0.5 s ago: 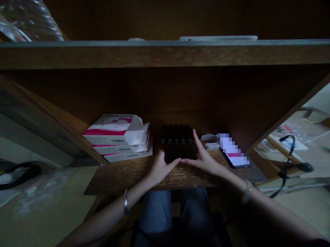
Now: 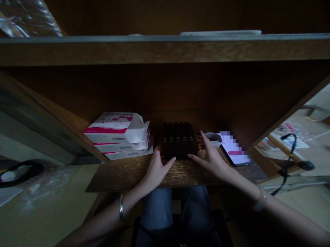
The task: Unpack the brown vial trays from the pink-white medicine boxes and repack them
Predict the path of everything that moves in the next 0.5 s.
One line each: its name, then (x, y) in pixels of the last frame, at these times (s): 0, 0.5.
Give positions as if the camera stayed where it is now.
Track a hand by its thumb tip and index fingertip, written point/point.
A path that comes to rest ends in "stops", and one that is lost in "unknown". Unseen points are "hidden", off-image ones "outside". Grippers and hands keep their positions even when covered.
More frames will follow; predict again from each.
left hand: (173, 158)/(167, 149) (181, 179)/(180, 177)
right hand: (190, 155)/(200, 131) (186, 173)/(189, 179)

